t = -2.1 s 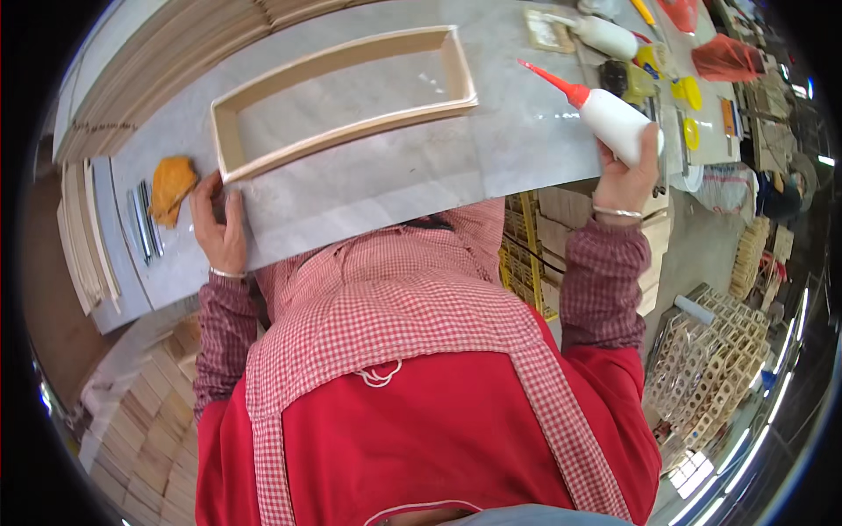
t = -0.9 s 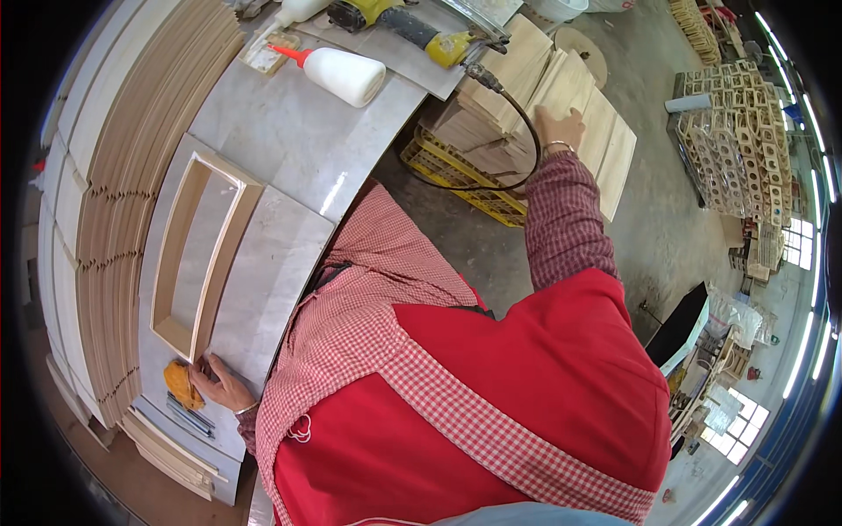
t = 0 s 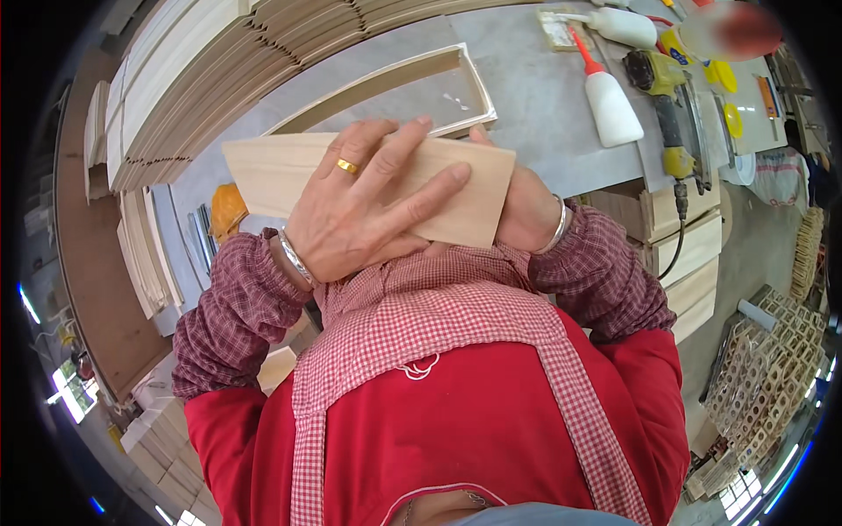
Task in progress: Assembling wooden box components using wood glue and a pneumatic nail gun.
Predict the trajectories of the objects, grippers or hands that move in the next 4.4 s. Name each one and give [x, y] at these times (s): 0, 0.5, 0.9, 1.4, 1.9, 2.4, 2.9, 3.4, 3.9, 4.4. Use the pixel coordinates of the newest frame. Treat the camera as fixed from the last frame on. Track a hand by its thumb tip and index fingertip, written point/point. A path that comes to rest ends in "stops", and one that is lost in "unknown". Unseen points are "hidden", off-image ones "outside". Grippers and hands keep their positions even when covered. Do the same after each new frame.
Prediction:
rectangular wooden box frame: [388, 100] [388, 100] [395, 122] [397, 115] [400, 108] [395, 118] [397, 116] [398, 118] [403, 114] [394, 115]
flat rectangular wooden panel: [375, 184] [388, 96] [394, 106] [397, 107] [399, 102] [393, 112] [395, 112] [396, 114] [401, 110] [393, 111]
left hand: [436, 238]/[462, 166] [426, 127]/[431, 46] [438, 134]/[449, 66] [428, 142]/[442, 71] [424, 147]/[444, 74] [433, 166]/[445, 81] [437, 158]/[454, 83] [430, 156]/[447, 82] unknown
right hand: [476, 134]/[429, 159] [532, 144]/[508, 144] [514, 140]/[502, 126] [505, 143]/[498, 117] [498, 141]/[494, 114] [478, 133]/[477, 100] [477, 134]/[477, 98] [486, 153]/[481, 118] [490, 161]/[485, 125] [466, 110]/[466, 76]

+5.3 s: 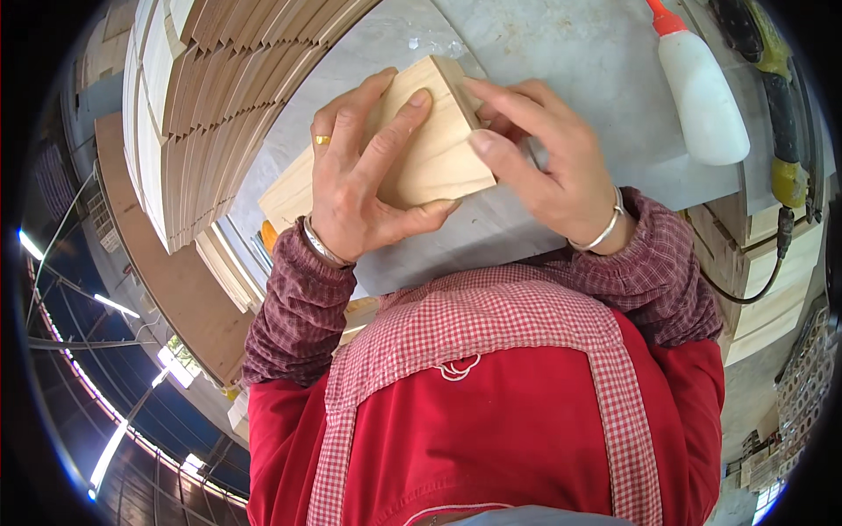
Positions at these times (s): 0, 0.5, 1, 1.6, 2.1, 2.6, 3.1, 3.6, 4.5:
rectangular wooden box frame: [384, 155] [377, 189] [370, 193] [357, 197] [352, 202] [366, 175] [381, 169] [382, 184] [373, 188]
flat rectangular wooden panel: [382, 151] [373, 184] [364, 182] [352, 187] [346, 192] [357, 168] [375, 163] [377, 179] [369, 183]
yellow pneumatic nail gun: [776, 100] [776, 100] [776, 100] [776, 100] [776, 100] [766, 47] [756, 41] [599, 76] [597, 111]
left hand: [452, 197]/[439, 100] [438, 209]/[424, 127] [443, 197]/[421, 116] [444, 191]/[411, 113] [441, 195]/[403, 114] [452, 179]/[404, 113] [465, 171]/[440, 104] [474, 180]/[441, 134] [455, 189]/[431, 126]
right hand: [478, 152]/[457, 93] [496, 231]/[477, 184] [495, 229]/[480, 184] [527, 205]/[507, 168] [522, 202]/[498, 175] [689, 28]/outside [756, 161]/[761, 120] [602, 184]/[599, 95] [597, 205]/[590, 109]

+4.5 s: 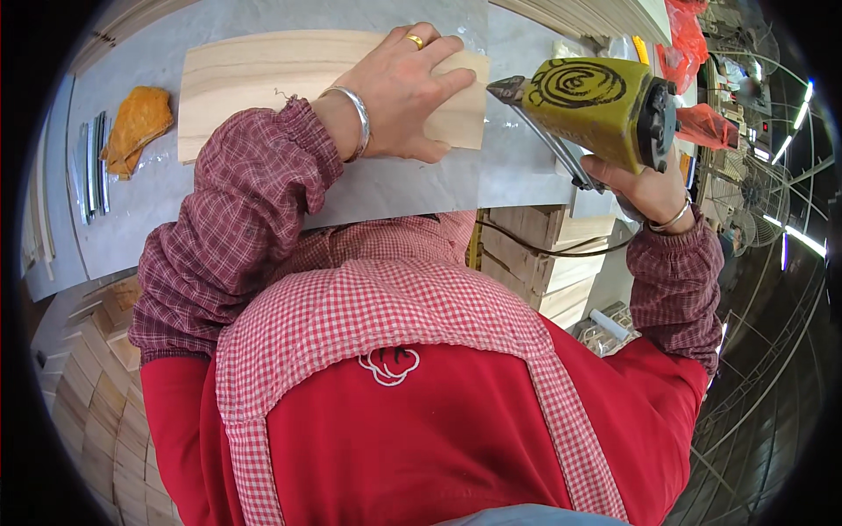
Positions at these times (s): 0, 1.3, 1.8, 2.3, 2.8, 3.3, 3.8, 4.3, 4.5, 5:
rectangular wooden box frame: [331, 100] [335, 92] [355, 100] [364, 88] [405, 79] [411, 80] [421, 104] [436, 130] [437, 133] [416, 148]
flat rectangular wooden panel: [331, 92] [335, 82] [352, 69] [360, 62] [401, 58] [407, 60] [421, 101] [436, 127] [437, 130] [423, 140]
yellow pneumatic nail gun: [599, 125] [579, 150] [585, 143] [583, 135] [559, 128] [554, 130] [593, 116] [589, 128] [586, 133] [584, 141]
left hand: [427, 134]/[467, 77] [446, 124]/[465, 60] [326, 125]/[338, 38] [315, 117]/[324, 44] [351, 116]/[366, 37] [365, 112]/[386, 37] [367, 132]/[430, 62] [383, 160]/[439, 93] [389, 163]/[443, 98] [423, 174]/[440, 142]
right hand: [590, 161]/[599, 123] [571, 204]/[574, 179] [576, 193]/[574, 176] [569, 184]/[563, 164] [539, 191]/[544, 166] [540, 196]/[546, 170] [568, 172]/[567, 139] [566, 177]/[567, 143] [568, 182]/[572, 151] [578, 183]/[579, 155]

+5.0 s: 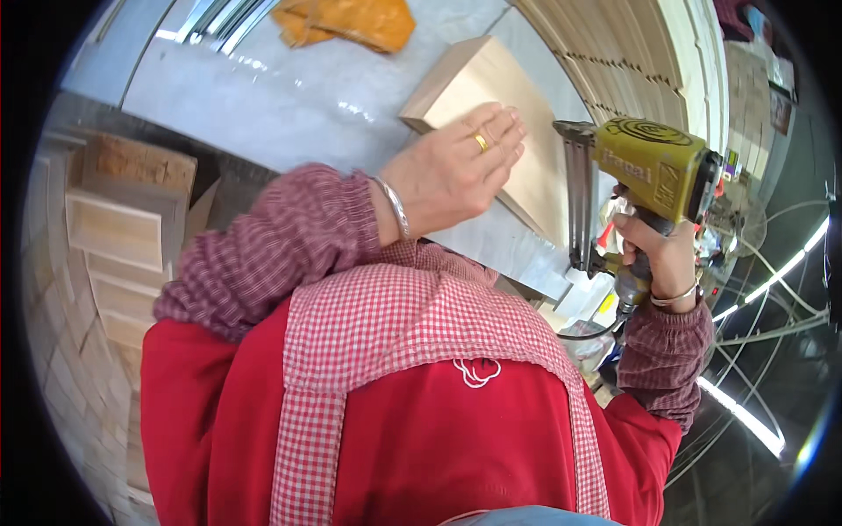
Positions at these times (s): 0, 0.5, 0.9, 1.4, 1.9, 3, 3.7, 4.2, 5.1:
rectangular wooden box frame: [497, 142] [510, 182] [513, 184] [518, 185] [516, 177] [512, 164] [512, 130] [560, 92] outside
flat rectangular wooden panel: [507, 138] [520, 182] [523, 185] [527, 185] [526, 174] [524, 160] [514, 123] [555, 86] outside
yellow pneumatic nail gun: [642, 181] [637, 161] [643, 163] [638, 168] [630, 173] [614, 173] [667, 226] [637, 277] [630, 274]
left hand: [492, 169]/[521, 145] [504, 214]/[526, 198] [506, 220]/[529, 203] [513, 224]/[534, 207] [517, 216]/[535, 199] [502, 222]/[514, 209] [494, 159]/[535, 133] [465, 113]/[543, 46] outside
right hand: [622, 219]/[625, 198] [616, 208]/[627, 182] [612, 214]/[627, 188] [610, 221]/[627, 186] [602, 238]/[613, 191] [594, 236]/[594, 194] [646, 248]/[652, 243] [623, 297]/[634, 293] [607, 195]/[617, 175]

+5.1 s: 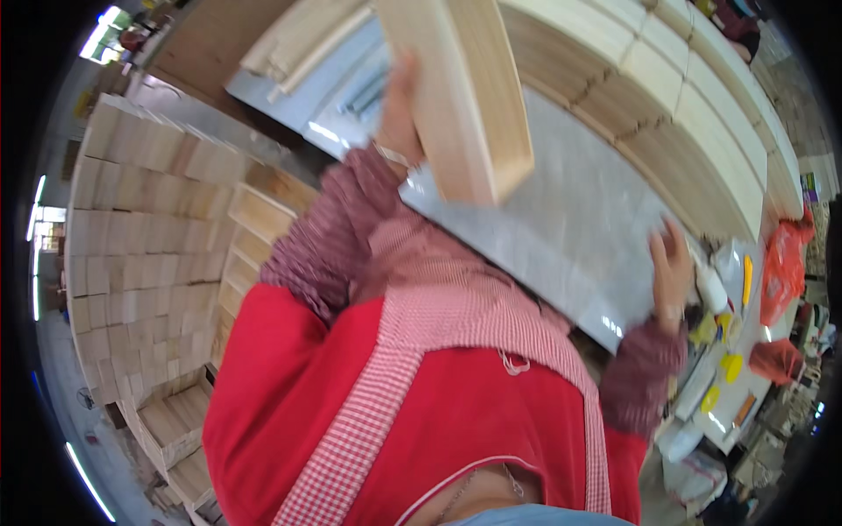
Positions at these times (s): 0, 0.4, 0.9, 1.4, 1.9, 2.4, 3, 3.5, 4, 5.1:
rectangular wooden box frame: [460, 85] [383, 137] [316, 139] [303, 191] [253, 283] [272, 249] [271, 254] [271, 261] hidden hidden
flat rectangular wooden panel: [471, 82] [377, 132] [312, 143] [305, 196] [257, 284] [274, 250] [272, 256] [271, 263] hidden hidden
left hand: [421, 64]/[438, 52] [301, 95]/[338, 73] [308, 162]/[292, 144] [301, 213]/[301, 204] [254, 299]/[259, 298] [267, 267]/[269, 267] [267, 271]/[266, 272] [265, 248]/[255, 242] [531, 8]/outside [650, 7]/outside
right hand: [654, 241]/[662, 223] [444, 187]/[437, 139] [385, 194]/[378, 142] [382, 227]/[377, 200] [492, 214]/[484, 208] [504, 221]/[497, 216] [508, 229]/[499, 224] [529, 233]/[523, 226] [676, 279]/[668, 264] [765, 196]/[760, 184]

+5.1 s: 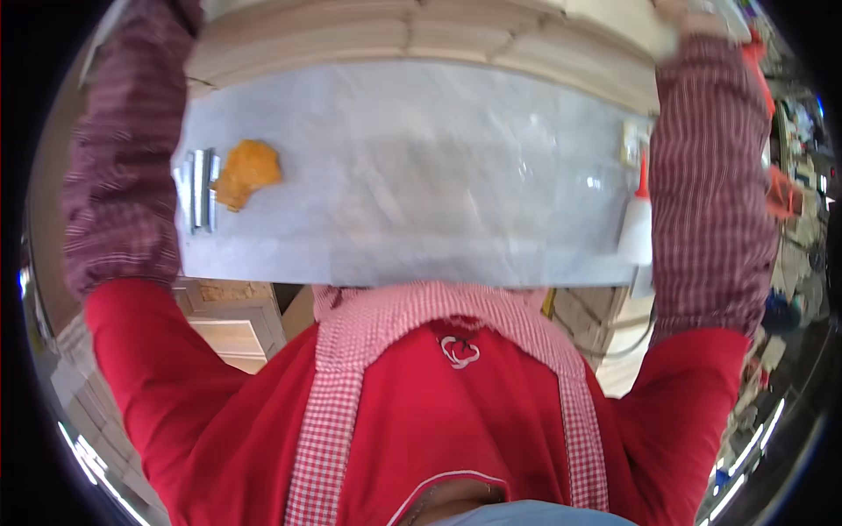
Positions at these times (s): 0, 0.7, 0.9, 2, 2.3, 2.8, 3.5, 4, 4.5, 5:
yellow pneumatic nail gun: [656, 247] [656, 247] [656, 247] [656, 247] [656, 247] [656, 247] [656, 247] [656, 247] [656, 247] [692, 214]
long grooved wooden strip: hidden [445, 82] [461, 158] [469, 204] [452, 209] [432, 198] [426, 203] [424, 202] [419, 205] [437, 202]
left hand: outside [170, 99]/[201, 70] [190, 146]/[203, 131] [213, 192]/[216, 180] [243, 200]/[241, 187] [345, 209]/[323, 169] [355, 221]/[338, 154] [364, 225]/[345, 163] [368, 226]/[353, 160] [368, 223]/[353, 155]
right hand: [679, 14]/[665, 0] [709, 235]/[705, 211] [675, 242]/[669, 222] [620, 214]/[634, 188] [605, 201]/[610, 161] [478, 215]/[441, 162] [447, 224]/[425, 166] [451, 227]/[430, 166] [506, 218]/[509, 147] [683, 258]/[701, 246]

